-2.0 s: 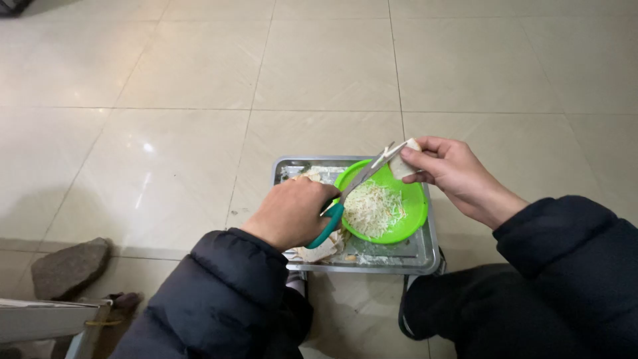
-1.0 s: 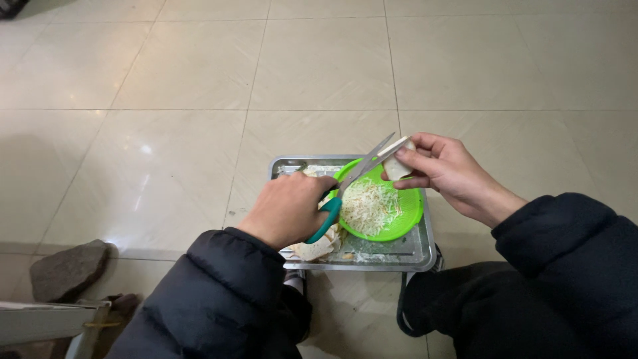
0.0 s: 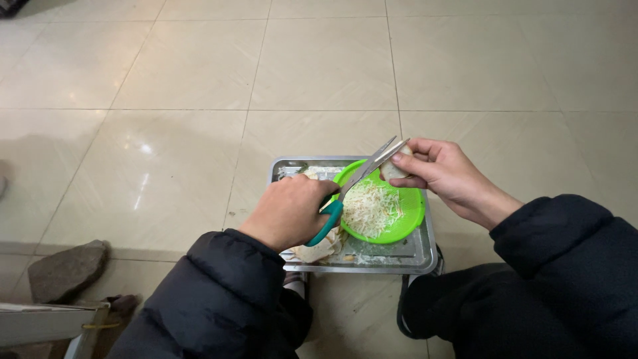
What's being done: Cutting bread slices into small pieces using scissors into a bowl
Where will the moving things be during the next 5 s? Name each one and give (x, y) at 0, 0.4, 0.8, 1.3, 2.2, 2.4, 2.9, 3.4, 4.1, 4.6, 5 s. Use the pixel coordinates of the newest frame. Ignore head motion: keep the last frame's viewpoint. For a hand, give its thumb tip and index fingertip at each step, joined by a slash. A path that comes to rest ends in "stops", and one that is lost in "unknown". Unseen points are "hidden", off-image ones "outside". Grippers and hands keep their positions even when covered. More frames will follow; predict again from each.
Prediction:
teal-handled scissors: (342, 191) (343, 192) (345, 193) (345, 194) (342, 191) (344, 192) (343, 189) (339, 190) (309, 168) (308, 170) (319, 168)
square piece of white bread: (396, 164) (396, 162) (397, 163) (393, 166) (399, 158) (402, 151) (397, 159) (397, 161) (404, 149) (402, 148) (399, 151)
left hand: (333, 212)/(332, 194) (336, 212)/(334, 195) (336, 214)/(334, 202) (337, 218)/(335, 204) (332, 213)/(330, 195) (335, 211)/(332, 191) (331, 209)/(333, 189) (333, 209)/(331, 190) (315, 199)/(304, 177) (321, 196)/(305, 177) (325, 198)/(312, 174)
right hand: (396, 156)/(392, 155) (396, 156)/(392, 157) (396, 156)/(393, 153) (392, 161)/(391, 160) (400, 155)/(398, 153) (404, 151)/(400, 149) (397, 155)/(395, 152) (393, 157)/(393, 156) (401, 143)/(399, 142) (403, 142)/(401, 140) (401, 147)/(400, 144)

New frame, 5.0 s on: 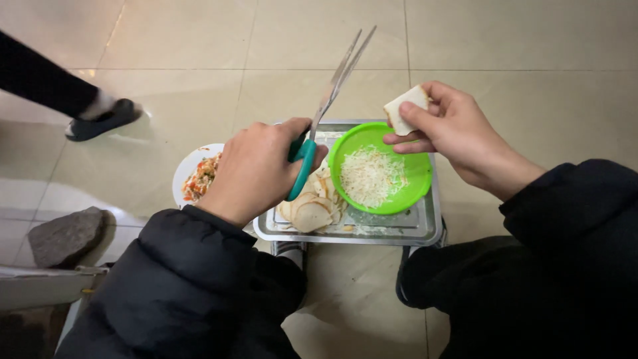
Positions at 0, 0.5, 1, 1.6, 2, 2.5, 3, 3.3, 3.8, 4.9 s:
teal-handled scissors: (315, 125) (333, 141) (336, 150) stops
square piece of white bread: (407, 110) (399, 116) (399, 115) (396, 119) (395, 123) (392, 127) (390, 131) (391, 131) (398, 118) (396, 125)
left hand: (320, 159)/(308, 132) (325, 175)/(323, 144) (322, 175)/(325, 149) (328, 179)/(324, 156) (320, 178)/(324, 162) (328, 183)/(323, 170) (329, 183)/(327, 169) (326, 181)/(327, 166) (325, 178)/(323, 158) (327, 179)/(323, 160)
right hand: (409, 104)/(408, 101) (399, 107)/(398, 107) (398, 108)/(393, 106) (393, 110)/(390, 112) (392, 112)/(389, 113) (390, 117)/(387, 116) (390, 122)/(388, 125) (389, 123)/(389, 128) (396, 111)/(393, 115) (395, 119)/(390, 122)

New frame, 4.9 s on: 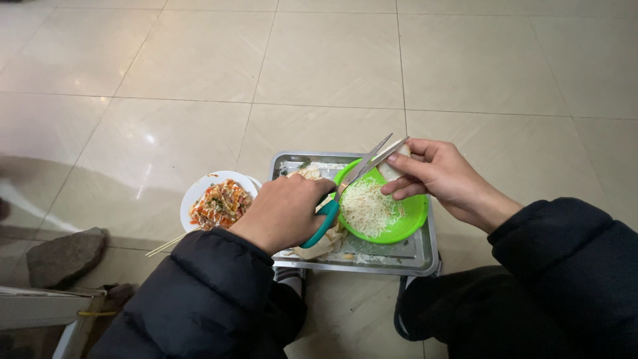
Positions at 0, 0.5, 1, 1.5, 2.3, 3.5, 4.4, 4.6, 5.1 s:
square piece of white bread: (394, 163) (392, 164) (393, 162) (392, 166) (389, 171) (398, 164) (395, 167) (395, 167) (417, 168)
left hand: (330, 212)/(325, 193) (334, 212)/(327, 193) (331, 213)/(325, 198) (334, 216)/(328, 203) (334, 215)/(333, 203) (333, 213)/(331, 200) (336, 214)/(333, 202) (334, 216)/(336, 204) (320, 212)/(321, 199)
right hand: (393, 158)/(388, 159) (389, 158)/(385, 161) (391, 156)/(387, 159) (389, 162)/(386, 163) (389, 166)/(384, 168) (396, 159)/(392, 161) (394, 164)/(389, 163) (395, 164)/(390, 164) (417, 165)/(415, 169)

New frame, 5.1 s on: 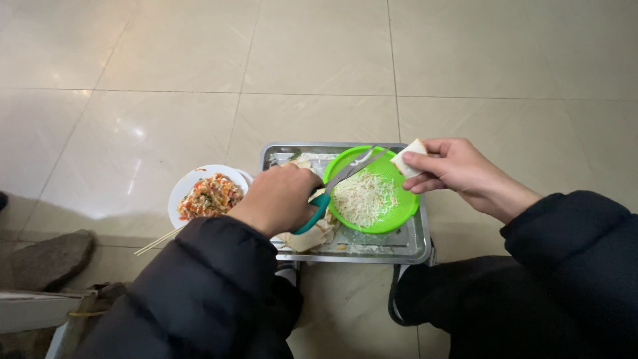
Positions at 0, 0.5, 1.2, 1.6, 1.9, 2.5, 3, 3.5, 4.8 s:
teal-handled scissors: (331, 185) (325, 186) (350, 186) (341, 198) stops
square piece of white bread: (410, 159) (424, 155) (406, 149) (404, 150) (401, 152) stops
pair of thin wooden skewers: (161, 239) (161, 239) (161, 239) (161, 239) (181, 229) (180, 226) (189, 224) hidden hidden
left hand: (313, 205)/(313, 192) (305, 195)/(302, 189) (347, 200)/(344, 201) (265, 187)/(266, 172) (181, 236)/(171, 240) (166, 232)/(168, 237) (193, 225)/(192, 230) (196, 205)/(191, 209) (210, 213)/(203, 212)
right hand: (409, 156)/(407, 159) (422, 152)/(419, 156) (405, 149)/(398, 156) (403, 150)/(398, 159) (400, 151)/(398, 157) (395, 149)/(391, 156) stops

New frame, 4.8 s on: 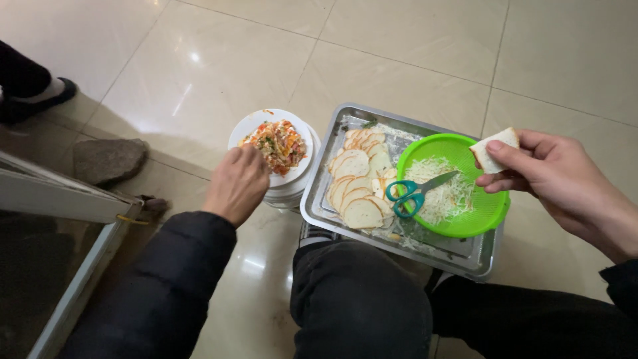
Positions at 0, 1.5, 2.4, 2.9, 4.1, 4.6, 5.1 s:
square piece of white bread: (494, 151) (485, 155) (486, 159) (484, 160) (492, 157) (524, 157) (511, 151)
pair of thin wooden skewers: hidden hidden (260, 167) (264, 171) hidden hidden (247, 148)
left hand: (256, 167)/(250, 165) (271, 163)/(264, 169) (246, 175)/(249, 171) (249, 178)/(255, 170) (269, 238)/(289, 222) (266, 267)/(252, 278) (218, 171)/(225, 159)
right hand: (495, 148)/(482, 156) (487, 153)/(478, 160) (487, 157)/(478, 160) (483, 158)/(475, 166) (495, 156)/(477, 163) (528, 153)/(513, 158) (516, 150)/(500, 152)

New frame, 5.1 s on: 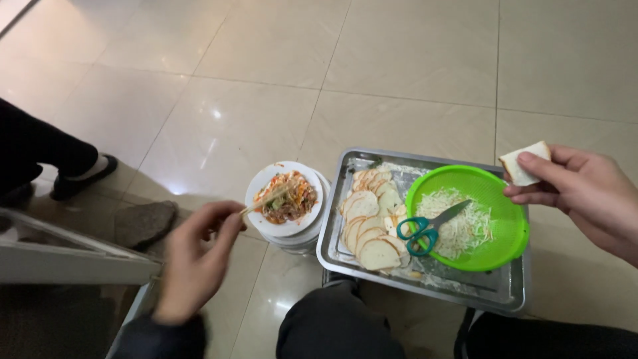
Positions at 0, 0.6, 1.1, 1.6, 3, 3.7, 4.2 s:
teal-handled scissors: (434, 224) (434, 224) (434, 224) (434, 224) (416, 210) (406, 210) (436, 199)
square piece of white bread: (525, 164) (534, 161) (539, 159) (543, 158) (539, 191) (565, 178) (527, 178)
pair of thin wooden skewers: (263, 201) (275, 213) (272, 230) (281, 229) (274, 234) stops
left hand: (240, 228)/(245, 215) (265, 228)/(262, 224) (262, 244)/(259, 236) (273, 247)/(274, 227) (409, 214)/(418, 189) (396, 242)/(367, 211) (421, 228)/(416, 205)
right hand: (529, 163)/(515, 166) (537, 157)/(525, 163) (543, 154)/(530, 159) (547, 151)/(535, 159) (544, 189)/(530, 188) (574, 181)/(554, 180) (532, 181)/(523, 176)

